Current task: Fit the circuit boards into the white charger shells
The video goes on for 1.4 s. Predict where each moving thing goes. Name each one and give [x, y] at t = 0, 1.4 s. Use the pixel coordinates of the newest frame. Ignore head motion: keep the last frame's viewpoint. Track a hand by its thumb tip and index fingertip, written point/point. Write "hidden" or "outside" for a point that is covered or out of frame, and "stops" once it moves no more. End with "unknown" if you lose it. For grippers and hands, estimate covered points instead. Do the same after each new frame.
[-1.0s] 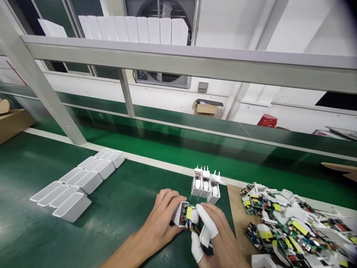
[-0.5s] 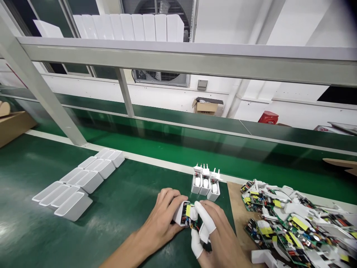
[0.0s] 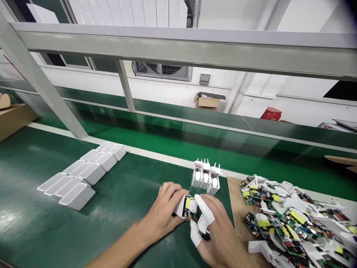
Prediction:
circuit board with plug cap: [190, 207] [183, 201]
left hand: [189, 213]/[191, 196] [177, 198]/[178, 195]
right hand: [200, 219]/[195, 198] [194, 215]/[188, 201]

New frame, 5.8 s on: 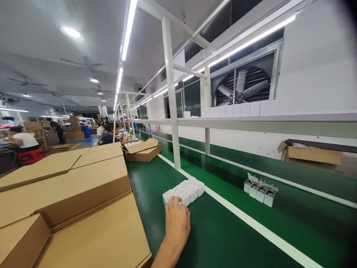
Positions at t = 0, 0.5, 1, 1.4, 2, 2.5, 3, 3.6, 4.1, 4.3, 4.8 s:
white charger shell: [176, 203] [204, 222] [276, 262] [277, 253] [270, 250] [271, 253] [270, 256] [275, 259] [278, 263] stops
left hand: [185, 213]/[189, 213] [200, 235]/[207, 224] outside outside/[292, 256] [269, 262]/[276, 234] [267, 261]/[276, 233] outside/[269, 227] outside/[280, 232] outside/[285, 236] outside/[284, 235] outside/[287, 239]

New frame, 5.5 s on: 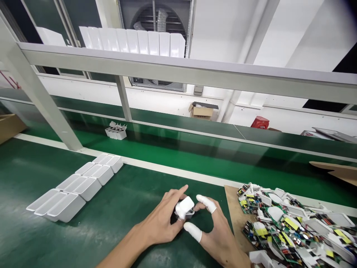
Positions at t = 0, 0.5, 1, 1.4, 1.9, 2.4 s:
white charger shell: [184, 212] [188, 208] [188, 207] [188, 209] [193, 207] [187, 205]
circuit board with plug cap: [186, 208] [187, 200] [186, 201] [187, 203] [192, 194] [194, 194]
left hand: [182, 217]/[188, 186] [183, 202]/[185, 192] [180, 196]/[182, 190] [179, 195]/[182, 193] [192, 220]/[184, 184] [187, 211]/[183, 184]
right hand: [193, 218]/[197, 198] [192, 215]/[184, 204] [195, 217]/[186, 204] [195, 217]/[188, 206] [199, 201]/[191, 199] [192, 212]/[192, 196]

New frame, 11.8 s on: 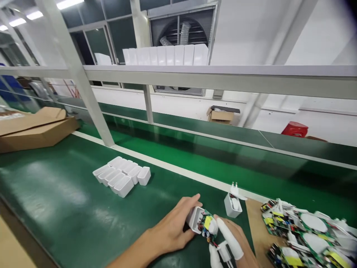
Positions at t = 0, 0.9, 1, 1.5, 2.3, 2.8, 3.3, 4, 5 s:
white charger shell: [195, 220] [198, 221] [198, 221] [200, 225] [203, 221] [203, 223] [206, 222] [209, 199] [225, 197]
circuit board with plug cap: [208, 224] [207, 226] [208, 225] [206, 228] [199, 217] [200, 215] [210, 210] [209, 194] [225, 188]
white charger shell: [144, 176] [144, 176] [144, 176] [144, 176] [144, 176] [144, 176] [144, 176] [144, 176] [178, 190]
left hand: [194, 228]/[200, 195] [195, 227]/[205, 198] [195, 226]/[205, 198] [198, 232]/[207, 199] [201, 224]/[198, 192] [193, 203]/[196, 192] [207, 238]/[202, 197] [212, 208]/[208, 179] [176, 192]/[170, 194]
right hand: [220, 243]/[216, 219] [219, 243]/[215, 214] [219, 243]/[216, 213] [216, 245]/[213, 217] [211, 234]/[200, 222] [212, 232]/[204, 215] [216, 221]/[206, 215] [239, 217]/[246, 202] [242, 237]/[239, 212]

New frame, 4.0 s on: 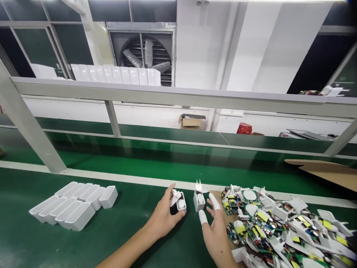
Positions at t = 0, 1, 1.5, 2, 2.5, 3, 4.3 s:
white charger shell: [180, 203] [193, 198] stops
circuit board with plug cap: [178, 199] [192, 189] stops
white charger shell: [109, 197] [151, 205] [162, 210] [158, 210] [157, 212] [158, 219] [165, 224]
circuit board with plug cap: hidden hidden [266, 231] [226, 210] [175, 237] [176, 222] [173, 224]
left hand: [182, 211]/[177, 184] [147, 207]/[140, 211] [161, 216]/[159, 219] [157, 218]/[156, 222] [156, 220]/[154, 224] [158, 234]/[160, 197] [166, 231]/[169, 202]
right hand: [204, 212]/[208, 197] [200, 226]/[195, 205] [274, 239]/[268, 225] [222, 215]/[220, 203] [183, 245]/[179, 213] [188, 233]/[181, 213] [187, 239]/[180, 216]

